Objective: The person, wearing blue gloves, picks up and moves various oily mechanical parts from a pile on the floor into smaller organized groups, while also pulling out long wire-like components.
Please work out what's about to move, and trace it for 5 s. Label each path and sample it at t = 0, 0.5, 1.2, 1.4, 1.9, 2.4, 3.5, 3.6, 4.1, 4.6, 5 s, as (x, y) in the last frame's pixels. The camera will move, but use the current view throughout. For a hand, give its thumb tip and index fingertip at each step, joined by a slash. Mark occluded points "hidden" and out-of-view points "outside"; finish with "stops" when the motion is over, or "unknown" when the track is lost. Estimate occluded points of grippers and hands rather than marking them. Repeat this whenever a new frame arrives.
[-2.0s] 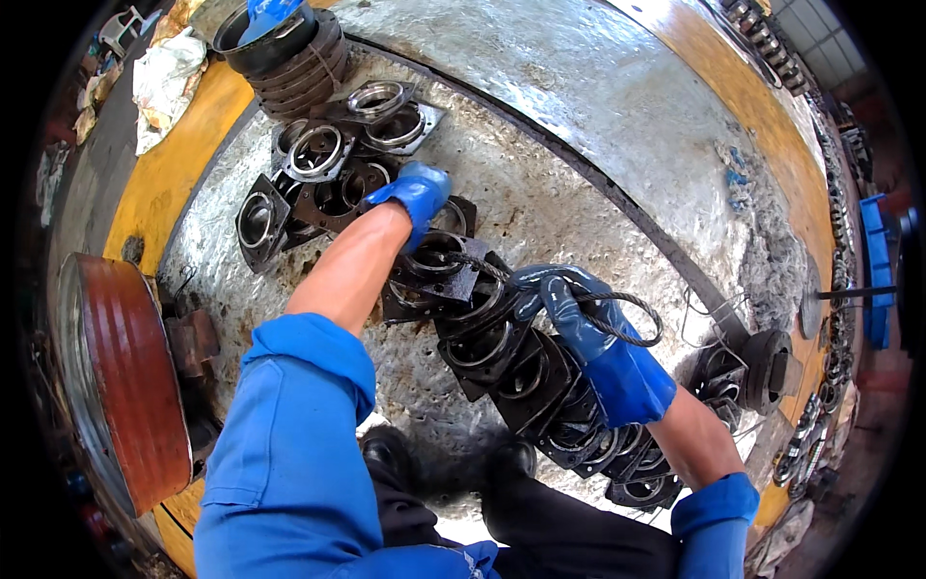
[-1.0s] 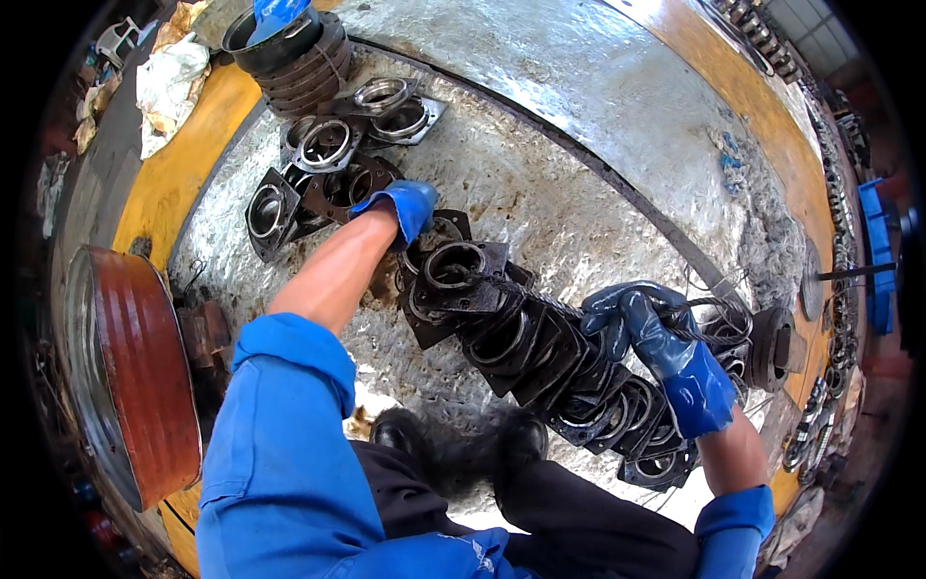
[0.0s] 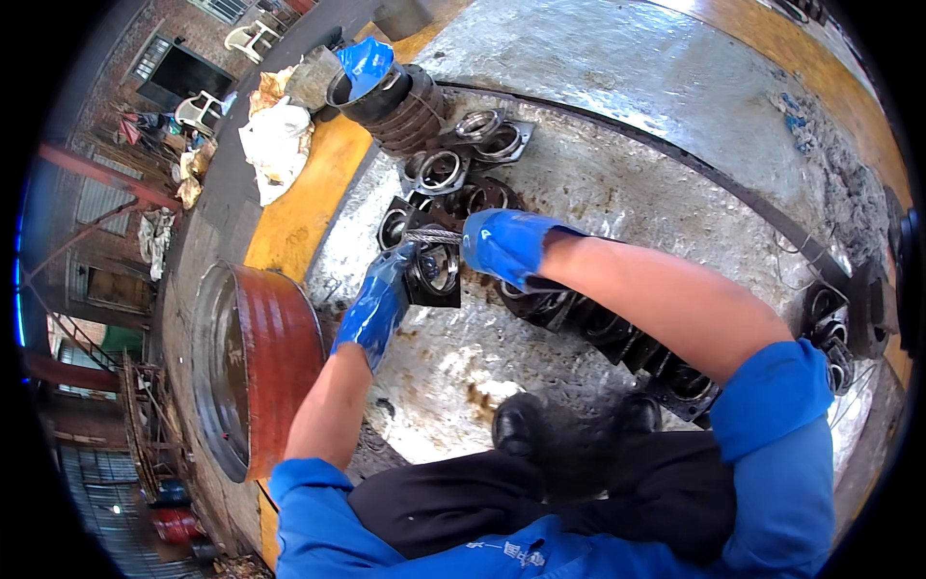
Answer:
looped steel wire rope: (437, 236) (444, 224) (523, 222) (515, 250) (479, 247) (476, 214) (617, 145) (623, 149) (626, 146) (605, 152) (594, 189)
rusty square flange plate: (434, 271) (439, 244) (497, 269) (494, 277) (486, 263) (494, 230) (527, 241) stops
left hand: (409, 243)/(421, 242) (429, 250)/(430, 241) (304, 398)/(306, 376) (336, 369)/(334, 351) (474, 215)/(480, 231) (449, 194)/(456, 202) (505, 236)/(491, 192) (512, 233)/(492, 191) (508, 233)/(489, 195) (510, 230)/(505, 198) (508, 234)/(500, 186)
right hand: (478, 261)/(480, 257) (461, 276)/(451, 267) (554, 287)/(513, 264) (546, 299)/(512, 282) (519, 242)/(511, 244) (529, 239)/(526, 226) (564, 159)/(557, 183) (568, 165)/(558, 186) (571, 167)/(559, 185) (556, 174)/(545, 189) (541, 199)/(530, 213)

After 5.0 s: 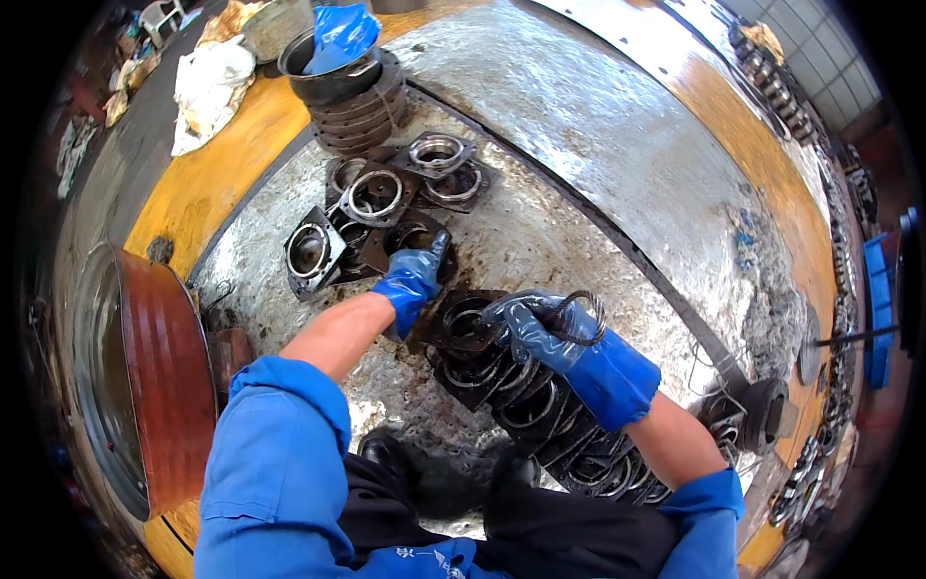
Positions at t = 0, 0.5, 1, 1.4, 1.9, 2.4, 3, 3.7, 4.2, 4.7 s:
looped steel wire rope: (574, 318) (578, 295) (416, 238) (387, 281) (391, 278) (373, 280) (398, 258) (541, 232) (550, 237) (465, 242)
dark brown square flange plates: (412, 243) (413, 267) (385, 282) (372, 288) (385, 284) (368, 282) (414, 275) (519, 294) stops
silvery square flange plates: (310, 250) (310, 250) (310, 250) (310, 250) (310, 250) (310, 250) (310, 250) (310, 250) (313, 248) (329, 264)
left hand: (434, 286)/(441, 231) (419, 253)/(415, 221) (363, 272)/(375, 269) (350, 279)/(364, 276) (346, 267)/(355, 262) (335, 275)/(328, 256) (367, 243)/(371, 239) (433, 179)/(428, 162) (339, 288)/(315, 239) (325, 248)/(322, 251)
right hand: (513, 311)/(493, 317) (520, 293)/(506, 297) (450, 251)/(450, 250) (416, 282)/(417, 279) (413, 293)/(412, 276) (408, 303)/(405, 281) (505, 254)/(516, 227) (529, 239)/(520, 228) (515, 241)/(507, 239) (462, 257)/(468, 256)

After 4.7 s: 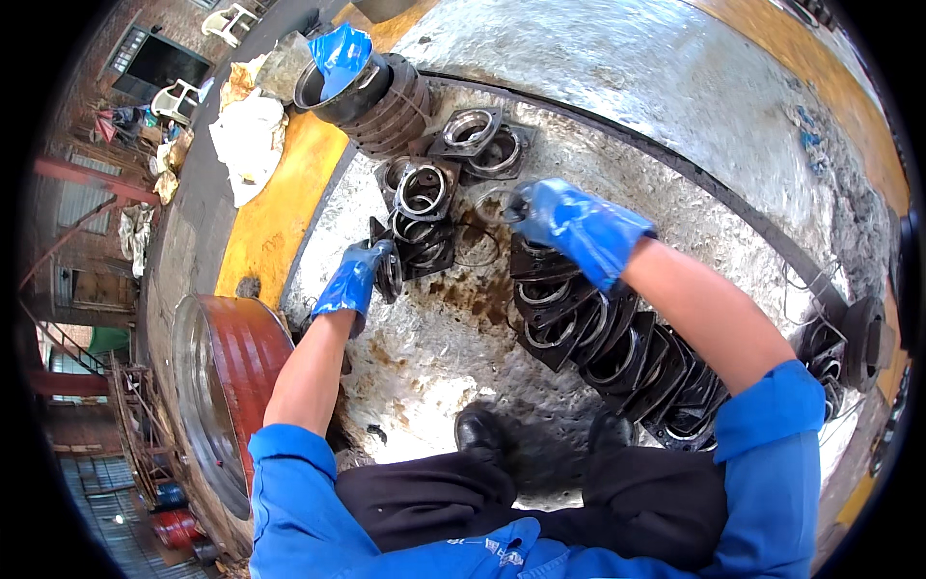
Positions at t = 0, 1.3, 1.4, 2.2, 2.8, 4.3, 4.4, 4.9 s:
looped steel wire rope: (501, 206) (485, 179) (482, 182) (494, 196) (544, 188) (522, 173) stops
silvery square flange plates: (386, 263) (511, 198) (508, 201) (519, 190) (539, 238) (514, 213) stops
square flange plates with bright rims: (421, 191) (421, 191) (421, 191) (421, 191) (421, 191) (422, 240) (423, 245) (423, 252)
left hand: (378, 250)/(378, 253) (449, 207)/(427, 186) (459, 209)/(440, 190) (500, 161)/(499, 167) (558, 164)/(554, 164) (432, 275)/(424, 246) (430, 283)/(426, 252) (426, 281)/(428, 258)
right hand: (502, 221)/(509, 218) (500, 165)/(485, 171) (501, 168)/(485, 173) (509, 204)/(509, 189) (517, 202)/(504, 167) (503, 189)/(512, 197) (503, 191)/(511, 199) (500, 194)/(506, 194)

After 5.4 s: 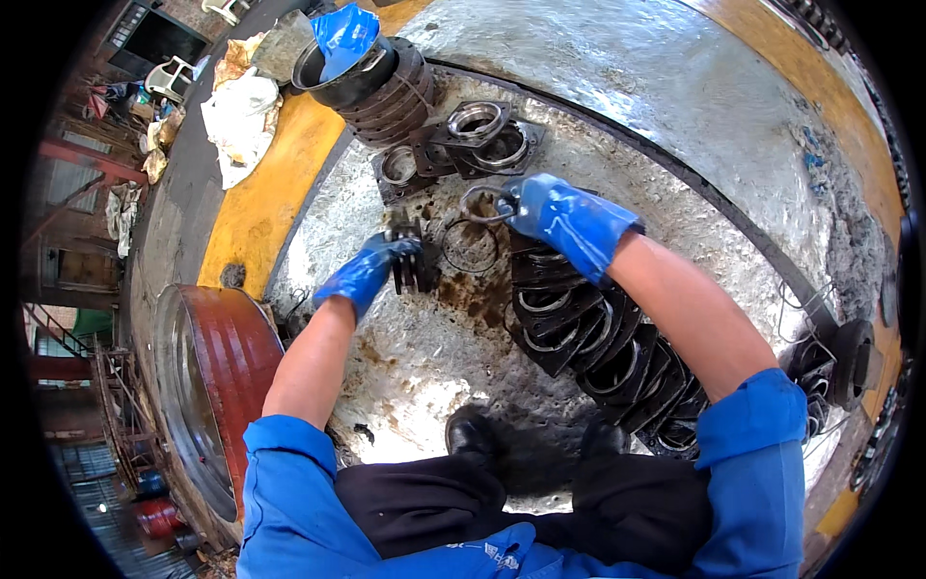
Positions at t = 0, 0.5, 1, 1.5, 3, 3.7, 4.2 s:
looped steel wire rope: (489, 204) (450, 244) (495, 234) hidden (510, 228) (556, 277) (655, 205)
square flange plates with bright rims: (407, 255) (396, 271) (402, 269) (405, 263) (496, 295) (492, 303) (487, 278)
left hand: (401, 248)/(401, 245) (376, 263)/(383, 258) (388, 259)/(393, 254) (386, 259)/(380, 251) (517, 210)/(502, 202) (476, 246)/(471, 217) (441, 208)/(415, 159)
right hand: (502, 209)/(500, 208) (466, 245)/(467, 226) (449, 261)/(453, 253) (433, 267)/(435, 263) (478, 192)/(448, 188) (542, 316)/(535, 308) (579, 233)/(570, 267)

